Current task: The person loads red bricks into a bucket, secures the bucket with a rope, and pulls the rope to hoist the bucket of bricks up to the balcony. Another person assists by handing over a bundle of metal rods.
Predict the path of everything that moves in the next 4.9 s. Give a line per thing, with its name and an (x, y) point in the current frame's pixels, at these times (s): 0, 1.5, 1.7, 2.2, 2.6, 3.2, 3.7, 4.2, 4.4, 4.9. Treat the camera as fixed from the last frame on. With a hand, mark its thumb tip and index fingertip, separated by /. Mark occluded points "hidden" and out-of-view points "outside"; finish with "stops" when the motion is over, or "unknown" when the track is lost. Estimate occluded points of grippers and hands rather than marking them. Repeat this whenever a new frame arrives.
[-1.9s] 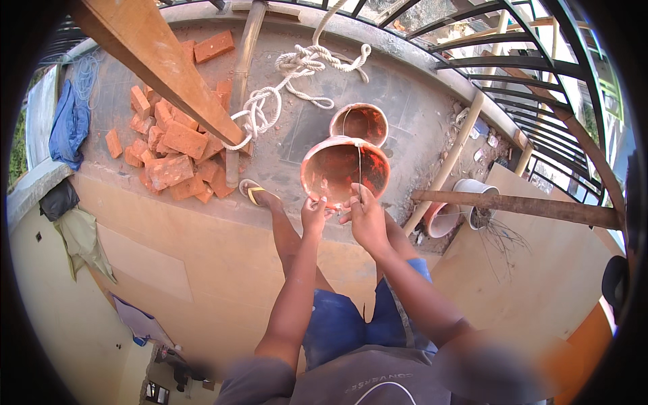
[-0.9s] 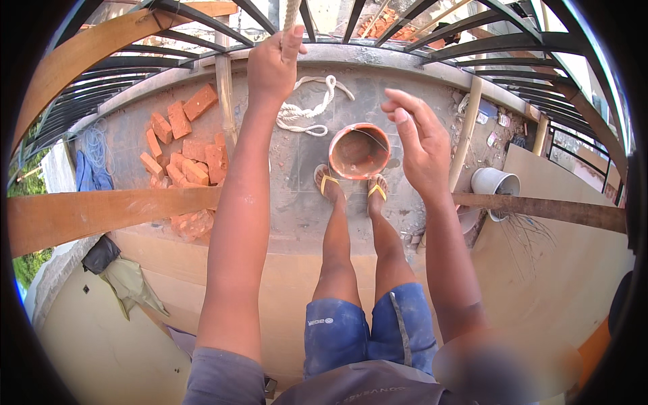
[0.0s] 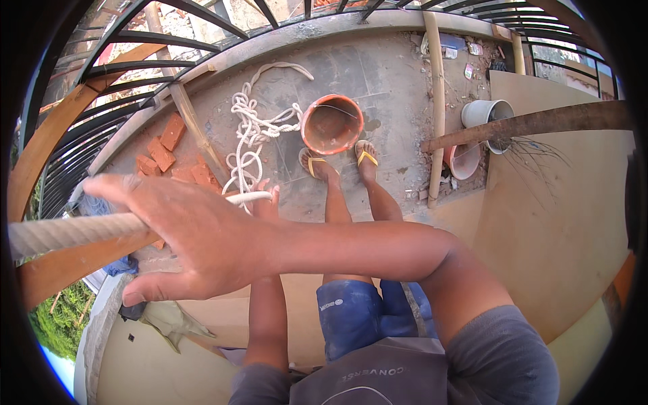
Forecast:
long thick white rope: (228, 200) (284, 261) (262, 226) (281, 260) (259, 240) (279, 167) (325, 188) (341, 200) (334, 134) (379, 136)
left hand: (270, 192)/(261, 184) (305, 230)/(296, 222) (257, 234)/(232, 200) (292, 232)/(285, 218) (209, 237)/(238, 247) (286, 207)/(238, 187) (319, 214)/(315, 210) (358, 314)/(316, 287) (338, 288)/(339, 275) (364, 251)/(349, 232)
right hand: (145, 265)/(135, 191) (257, 328)/(218, 277) (269, 236)/(268, 223) (225, 301)/(215, 266) (275, 238)/(270, 222) (274, 230)/(268, 215) (314, 239)/(293, 196) (341, 261)/(333, 255) (356, 237)/(346, 226) unknown

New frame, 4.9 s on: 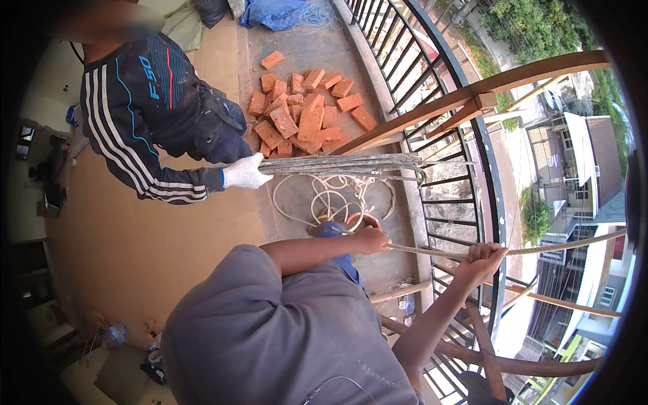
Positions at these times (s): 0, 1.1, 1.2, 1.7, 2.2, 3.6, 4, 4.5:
long thick white rope: (425, 251) (439, 233) (426, 225) (398, 199) (408, 209) (399, 229) (392, 212) (359, 199)
black metal double hook: hidden hidden hidden hidden hidden hidden (446, 263) (352, 230)
left hand: (388, 252)/(387, 245) (443, 240)/(424, 248) (430, 229)/(415, 228) (402, 205)/(388, 200) (411, 215)/(401, 225) (398, 231)/(392, 235) (379, 212)/(373, 212) (372, 196)/(365, 202)
right hand: (507, 248)/(492, 251) (514, 203)/(505, 195) (525, 204)/(518, 193) (484, 229)/(475, 224) (522, 260)/(520, 254) unknown

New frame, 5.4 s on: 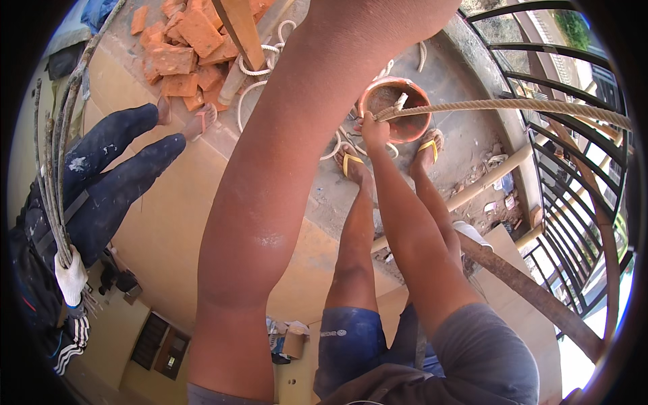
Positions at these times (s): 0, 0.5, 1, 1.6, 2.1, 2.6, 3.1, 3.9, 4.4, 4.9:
orange plastic bucket with wire handle: (395, 110) (395, 110) (397, 110) (518, 181) hidden hidden hidden hidden hidden hidden
long thick white rope: (405, 111) (427, 144) (410, 137) (328, 186) hidden hidden hidden hidden hidden hidden
black metal double hook: (356, 126) (362, 152) (360, 132) (569, 270) hidden hidden hidden hidden hidden hidden
left hand: outside outside outside (290, 182)/(281, 179) (329, 142)/(312, 130) unknown
right hand: (366, 111)/(361, 121) (379, 134)/(371, 141) (374, 122)/(368, 132) (611, 267)/(590, 275) unknown

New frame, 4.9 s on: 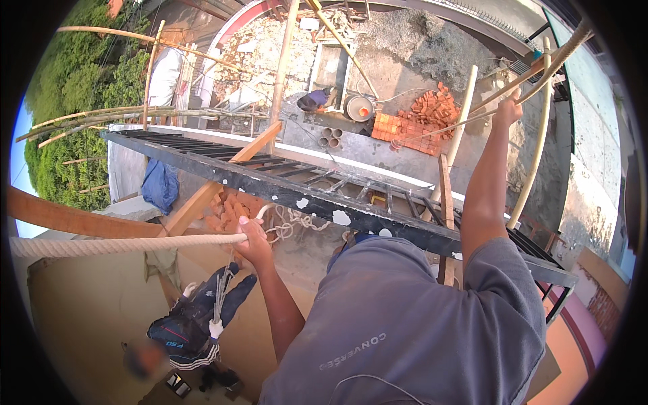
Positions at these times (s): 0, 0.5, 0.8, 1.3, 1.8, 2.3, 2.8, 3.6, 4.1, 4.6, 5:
orange plastic bucket with wire handle: (396, 145) (421, 138) hidden hidden hidden hidden hidden hidden hidden hidden hidden
long thick white rope: (243, 238) (237, 217) (174, 243) (146, 285) (169, 247) (237, 267) (280, 219) (310, 244) (293, 299) (289, 295) (256, 363)
left hand: (239, 218)/(257, 231) (164, 210)/(195, 234) (111, 253)/(121, 220) (64, 319)/(83, 305) (103, 245)/(122, 241) (233, 259)/(241, 260) (298, 225)/(298, 220) (312, 250)/(320, 251) (314, 298)/(310, 277) (288, 322)/(299, 320) (318, 300)/(318, 282)
right hand: (519, 89)/(508, 93) (479, 52)/(480, 66) (411, 71)/(419, 78) (371, 141)/(372, 146) (375, 144)/(376, 152) (374, 87)/(380, 91) (369, 245)/(369, 145) (309, 238)/(308, 231) (257, 351)/(259, 337) (314, 305)/(310, 298) (245, 369)/(250, 352)

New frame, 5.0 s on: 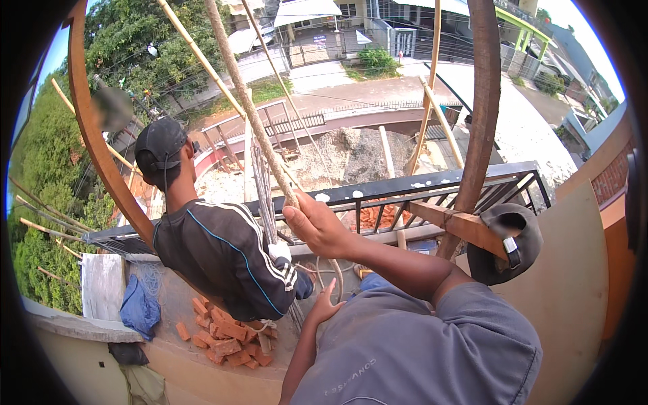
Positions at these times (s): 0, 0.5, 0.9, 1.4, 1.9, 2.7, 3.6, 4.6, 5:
long thick white rope: (299, 208) (296, 243) (318, 215) (296, 224) (289, 143) (263, 51) (276, 244) (319, 242) (317, 237)
black metal double hook: hidden hidden hidden hidden hidden hidden (248, 107) (282, 127) (296, 184)
left hand: (342, 295)/(335, 281) (302, 238)/(310, 251) (347, 296)/(343, 286) (302, 243)/(308, 253) (337, 309)/(337, 309) (321, 312)/(321, 312) (274, 255)/(287, 262) (324, 243)/(325, 252) (328, 242)/(325, 250)
right hand: (288, 208)/(289, 210) (332, 265)/(326, 265) (291, 159)/(287, 175) (321, 290)/(318, 289) (273, 74)/(259, 74) outside (310, 302)/(299, 296) (263, 91)/(265, 101) (274, 185)/(286, 188)

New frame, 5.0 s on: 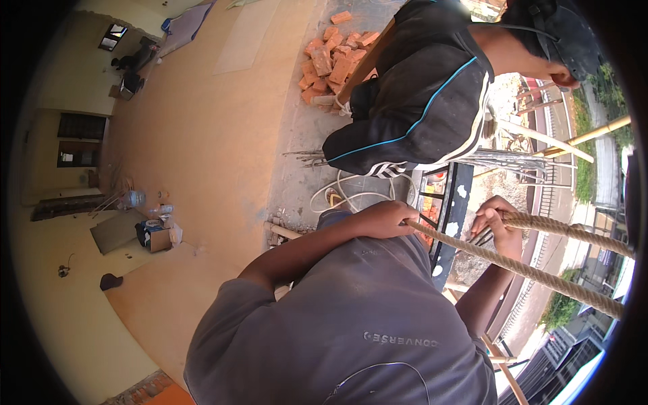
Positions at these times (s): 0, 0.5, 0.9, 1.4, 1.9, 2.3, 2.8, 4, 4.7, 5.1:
long thick white rope: (420, 228) (424, 221) (427, 239) (421, 229) (415, 214) (430, 226) (439, 215) (459, 243) (468, 254) (508, 272)
black metal double hook: (483, 233) (432, 199) (429, 197) (427, 202) (424, 191) (425, 203) (436, 197) (467, 224) (471, 213) (548, 228)
left hand: (412, 233)/(406, 224) (406, 226)/(405, 217) (409, 239)/(416, 229) (347, 169)/(346, 156) (360, 159)/(366, 149) (375, 141)/(376, 130) (373, 161)/(374, 141) (364, 186)/(353, 176) (432, 239)/(437, 225) (435, 251)/(444, 252)
right hand: (492, 208)/(485, 216) (448, 195)/(441, 203) (439, 199)/(432, 199) (435, 203)/(433, 209) (439, 196)/(441, 202) (435, 208)/(437, 211) (443, 199)/(448, 203) (474, 217)/(473, 218) (488, 214)/(482, 205) (562, 254)/(561, 240)

